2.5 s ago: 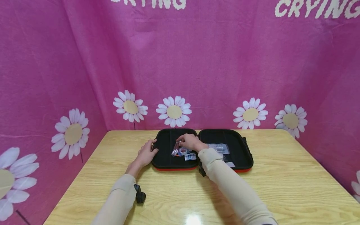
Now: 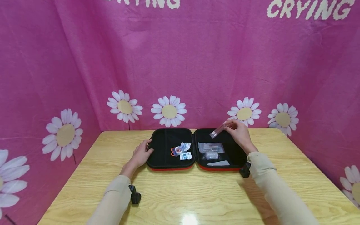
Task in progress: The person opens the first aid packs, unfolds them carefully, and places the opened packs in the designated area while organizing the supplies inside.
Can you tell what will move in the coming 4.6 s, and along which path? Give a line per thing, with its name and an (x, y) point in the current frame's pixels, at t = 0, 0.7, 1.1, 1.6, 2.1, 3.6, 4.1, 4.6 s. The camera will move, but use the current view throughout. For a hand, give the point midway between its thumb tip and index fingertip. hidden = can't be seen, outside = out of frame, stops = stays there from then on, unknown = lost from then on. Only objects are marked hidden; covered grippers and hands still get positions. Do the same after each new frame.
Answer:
clear packet of cotton swabs: (218, 130) (235, 133) (232, 136) (227, 136) (221, 137) (209, 138) stops
right hand: (225, 125) (241, 128) (238, 132) (232, 132) (228, 135) (220, 135) (218, 135) (206, 138)

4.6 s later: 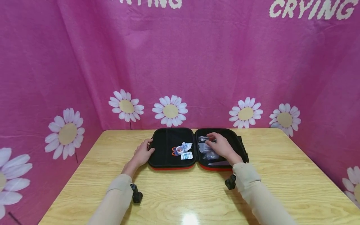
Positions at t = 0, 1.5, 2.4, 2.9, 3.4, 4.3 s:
tape roll in clear wrapper: (179, 149) (179, 149) (179, 150) (174, 149) (166, 149) (158, 156)
left hand: (157, 142) (171, 140) (183, 149) (177, 148) (170, 148) (163, 155)
right hand: (207, 138) (195, 150) stops

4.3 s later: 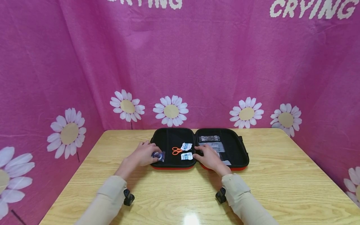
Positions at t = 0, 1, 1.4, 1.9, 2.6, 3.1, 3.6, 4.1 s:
tape roll in clear wrapper: (159, 156) (166, 159) (170, 159) (176, 159) stops
left hand: (163, 155) (168, 155) (170, 157) (169, 154) (169, 149) (179, 146) (182, 148) (180, 148)

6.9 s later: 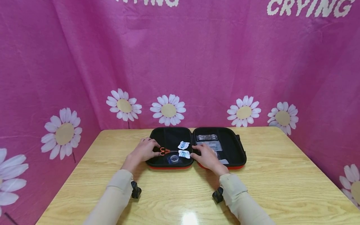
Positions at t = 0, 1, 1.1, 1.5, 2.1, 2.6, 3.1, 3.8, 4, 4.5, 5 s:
small orange-handled scissors: (167, 151) (176, 151) stops
white and blue wipe packet: (184, 154) (184, 154) (184, 154) (184, 154) (184, 154) (182, 152) (170, 148) (158, 145) (160, 145) (163, 143) (168, 144)
left hand: (164, 150) (168, 145) (170, 144) (181, 147) (185, 153) (183, 150) (171, 146) (160, 140) (161, 140) (165, 141) (169, 142)

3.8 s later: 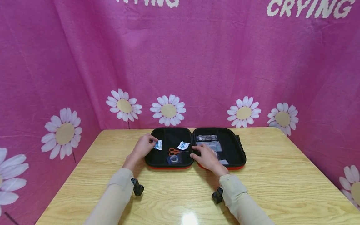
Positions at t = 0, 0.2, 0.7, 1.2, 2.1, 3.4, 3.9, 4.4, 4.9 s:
white and blue wipe packet: (158, 145) (160, 145) (163, 143) (168, 144) (170, 144) (176, 143) (178, 145) stops
left hand: (160, 141) (161, 141) (165, 141) (168, 142) (167, 134) (170, 134) (166, 132) (178, 134) (185, 140)

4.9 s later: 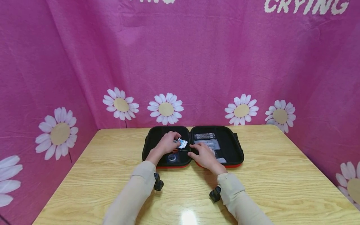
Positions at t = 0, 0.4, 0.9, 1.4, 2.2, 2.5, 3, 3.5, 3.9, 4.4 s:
white and blue wipe packet: (182, 143) (182, 144) (173, 138) (157, 138) (164, 142) (166, 143) (166, 143) (169, 141) stops
left hand: (183, 139) (185, 142) (176, 136) (161, 137) (166, 142) (166, 141) (163, 144) (166, 142) stops

